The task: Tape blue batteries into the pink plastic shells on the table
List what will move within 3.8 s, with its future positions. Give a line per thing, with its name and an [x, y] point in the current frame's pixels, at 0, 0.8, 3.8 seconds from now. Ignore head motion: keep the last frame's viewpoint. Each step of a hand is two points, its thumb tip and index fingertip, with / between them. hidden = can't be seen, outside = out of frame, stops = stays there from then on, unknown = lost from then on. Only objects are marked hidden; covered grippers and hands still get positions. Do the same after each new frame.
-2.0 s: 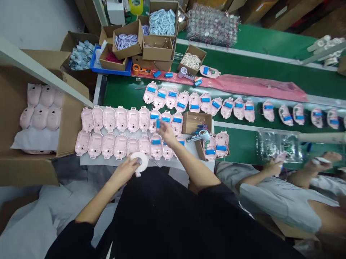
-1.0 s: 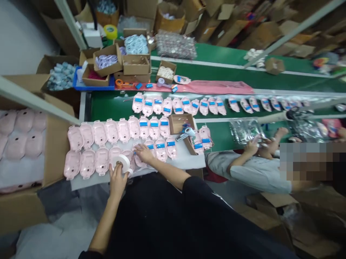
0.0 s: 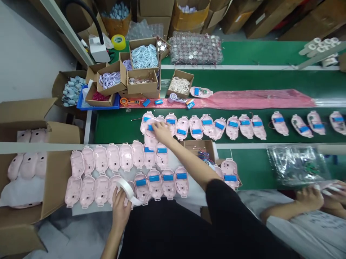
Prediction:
white tape roll: [125, 189] [117, 183] [89, 204]
pink shell with battery: [160, 126] [147, 124] hidden
left hand: [128, 199]/[128, 191] [118, 191]/[120, 184] [89, 215]/[92, 207]
right hand: [156, 131]/[153, 127] [161, 148]/[159, 141] [29, 190]/[29, 193]

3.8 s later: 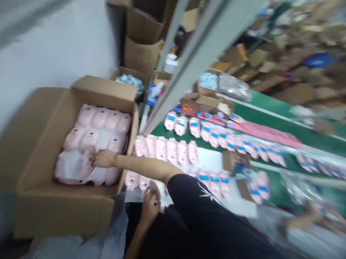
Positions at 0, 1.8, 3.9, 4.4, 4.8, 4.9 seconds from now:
white tape roll: [154, 191] [152, 194] [156, 190] [224, 180] [248, 164] [250, 170]
pink plastic shell: [88, 163] [206, 162] hidden hidden hidden hidden
pink plastic shell: hidden [122, 142] [194, 153] [220, 154] stops
left hand: [157, 203]/[160, 194] [154, 206]/[154, 193] [159, 199]/[157, 191] [229, 191]/[228, 186] [251, 173]/[249, 170] [252, 180]/[252, 175]
right hand: [103, 160]/[99, 164] [107, 152]/[106, 151] [200, 164]/[204, 166] [243, 168]/[239, 163] [273, 185]/[269, 183] [278, 165]/[274, 166]

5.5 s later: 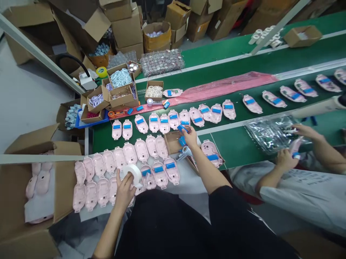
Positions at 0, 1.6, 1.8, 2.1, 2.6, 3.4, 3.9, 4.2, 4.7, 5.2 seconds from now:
white tape roll: [131, 175] [108, 231] [107, 218] [108, 216] [107, 222] [98, 213] [107, 190] [104, 190] [97, 196] [97, 196]
blue battery: [183, 128] [118, 212] [119, 200] [127, 198] [134, 170] [127, 184] [129, 183] [134, 180] [133, 174] [116, 199]
pink plastic shell: [128, 190] [128, 190] [128, 190] [128, 190] [128, 190] [128, 190] [128, 190] [128, 190] [107, 199] [105, 226]
left hand: [134, 182]/[136, 177] [102, 233]/[110, 235] [102, 222]/[109, 223] [104, 226]/[111, 223] [102, 230]/[111, 226] [97, 225]/[105, 216] [111, 199]/[115, 186] [109, 198]/[111, 185] [97, 198]/[114, 191] [85, 215]/[108, 204]
right hand: [183, 128]/[185, 124] [108, 224]/[113, 217] [108, 211]/[114, 205] [115, 206]/[121, 201] [120, 181]/[125, 174] [127, 192]/[121, 188] [126, 193]/[120, 186] [126, 191]/[122, 183] [109, 200]/[113, 183] [101, 227]/[87, 217]

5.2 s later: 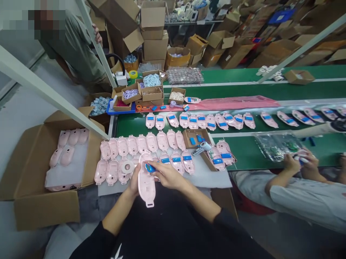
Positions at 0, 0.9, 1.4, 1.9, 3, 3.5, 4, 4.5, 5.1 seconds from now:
white tape roll: [127, 167] [127, 167] [127, 167] [127, 167] [126, 169] [136, 171] [132, 172] [131, 181] [125, 176]
blue battery: [150, 168] [149, 168] [143, 165] [150, 159] [152, 118] stops
pink plastic shell: [146, 181] [151, 185] [147, 176] [152, 167] [152, 121] stops
pink plastic shell: [135, 169] [135, 169] [135, 169] [135, 169] [135, 169] [135, 169] [135, 169] [135, 169] [142, 171]
left hand: [140, 163]/[153, 163] [144, 169]/[151, 162] [132, 165]/[144, 162] [138, 158]/[141, 156] [127, 176]/[128, 170] [135, 178]/[134, 174] [130, 179]/[130, 174] [128, 191]/[130, 185] [125, 186]/[125, 180]
right hand: [154, 173]/[146, 161] [152, 173]/[143, 164] [149, 170]/[148, 160] [151, 171]/[151, 173] [147, 130]/[148, 131] [143, 178]/[144, 171] [136, 168]/[131, 158] [141, 162]/[140, 161] [141, 161]/[140, 159]

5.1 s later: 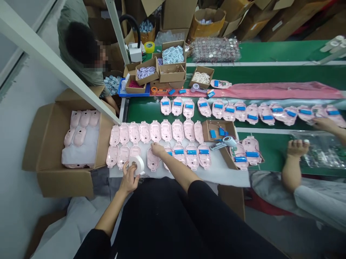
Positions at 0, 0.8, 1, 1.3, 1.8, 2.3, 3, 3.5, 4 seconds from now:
white tape roll: [137, 165] [122, 168] [124, 165] [124, 163] [132, 159] [166, 134] [195, 163] [190, 173] [188, 183]
blue battery: hidden hidden hidden hidden hidden hidden [223, 124] [215, 161] [214, 167]
left hand: [137, 175]/[137, 168] [125, 176]/[124, 171] [125, 173]/[124, 168] [124, 170]/[124, 165] [134, 167]/[132, 160] [169, 147]/[173, 140] [198, 170]/[208, 166] [180, 179]/[198, 177] [181, 188]/[195, 187]
right hand: [153, 150]/[152, 147] [145, 153]/[144, 153] [142, 152]/[141, 154] [143, 154]/[142, 155] [147, 150]/[150, 158] [180, 174]/[177, 176] [221, 129]/[219, 125] [217, 169]/[207, 158] [210, 171]/[202, 160]

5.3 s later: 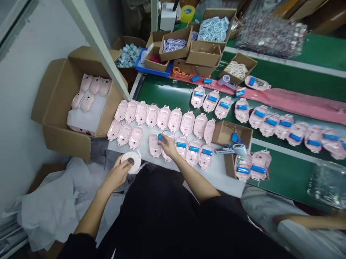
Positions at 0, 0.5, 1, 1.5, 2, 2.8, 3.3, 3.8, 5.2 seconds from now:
white tape roll: [131, 162] [115, 158] [136, 152] [163, 151] [170, 144] [176, 146] [170, 154] [144, 158] [122, 152]
blue battery: [159, 137] [152, 141] [155, 138] stops
blue battery: hidden hidden hidden [243, 134] [243, 134] [250, 124] [212, 155] [160, 158] hidden
left hand: [125, 170]/[134, 166] [109, 163]/[117, 159] [130, 158]/[136, 157] [160, 158]/[164, 155] [167, 153]/[171, 149] [173, 154]/[177, 149] [159, 158]/[174, 157] [134, 163]/[149, 162] [120, 160]/[124, 155]
right hand: [158, 141]/[158, 135] [156, 144]/[151, 140] [179, 138]/[180, 135] [238, 144]/[239, 139] [243, 148]/[241, 140] [243, 126]/[244, 123] [207, 155]/[207, 145] [155, 164]/[160, 152] [137, 133]/[136, 131]

